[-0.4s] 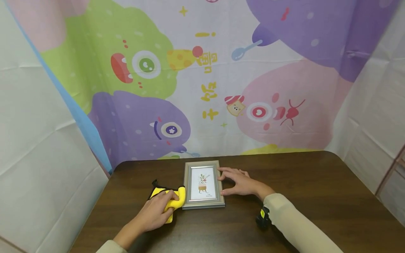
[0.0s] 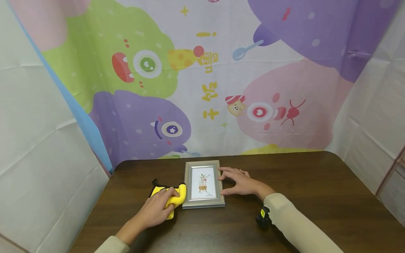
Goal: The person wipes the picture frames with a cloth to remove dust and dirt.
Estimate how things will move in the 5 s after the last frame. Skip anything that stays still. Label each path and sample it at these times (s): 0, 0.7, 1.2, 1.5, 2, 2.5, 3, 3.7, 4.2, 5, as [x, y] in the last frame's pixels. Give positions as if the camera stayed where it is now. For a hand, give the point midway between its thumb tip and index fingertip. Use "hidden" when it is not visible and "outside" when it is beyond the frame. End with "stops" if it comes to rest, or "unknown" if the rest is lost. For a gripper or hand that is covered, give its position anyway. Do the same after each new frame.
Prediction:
yellow cleaning cloth with black trim: [167, 199] [171, 183] [172, 175] [175, 170] [179, 165] [179, 164] [181, 164] [188, 164] [198, 162] [195, 163]
left hand: [176, 197] [178, 179] [180, 173] [178, 168] [182, 163] [188, 163] [190, 164] [199, 164] [209, 166] [206, 166]

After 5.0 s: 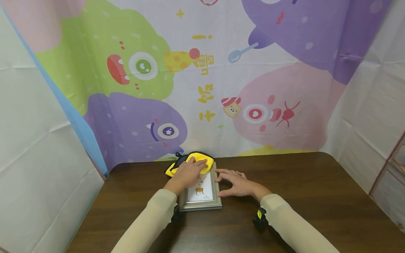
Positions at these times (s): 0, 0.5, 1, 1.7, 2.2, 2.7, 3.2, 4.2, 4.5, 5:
yellow cleaning cloth with black trim: [191, 164] [183, 166] [180, 166] [188, 165] [193, 164] [192, 164] [185, 165] stops
left hand: [202, 168] [194, 167] [190, 167] [200, 167] [205, 167] [203, 167] [196, 166] [193, 161] [194, 161] [197, 160]

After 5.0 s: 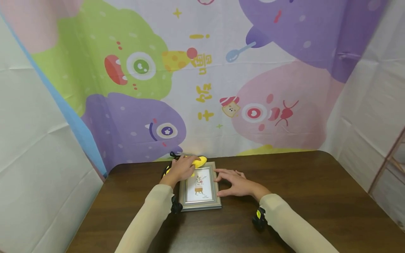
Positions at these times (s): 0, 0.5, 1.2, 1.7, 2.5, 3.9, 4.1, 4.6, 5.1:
yellow cleaning cloth with black trim: [187, 164] [193, 164] [197, 163] [191, 164] [184, 165] [198, 163] [197, 163] [187, 164] [183, 164]
left hand: [196, 160] [203, 159] [207, 159] [200, 159] [193, 161] [208, 161] [208, 161] [197, 161] [191, 159]

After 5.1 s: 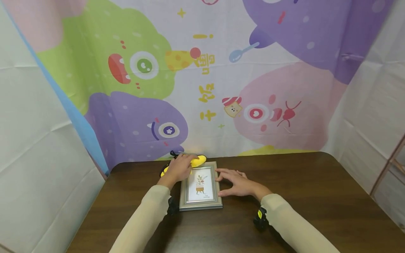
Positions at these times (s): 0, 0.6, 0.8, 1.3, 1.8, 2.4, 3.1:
yellow cleaning cloth with black trim: [185, 164] [176, 160] [171, 161] [157, 166] [151, 177] [154, 186] hidden
left hand: [193, 159] [181, 155] [176, 155] [163, 158] [161, 170] [169, 183] unknown

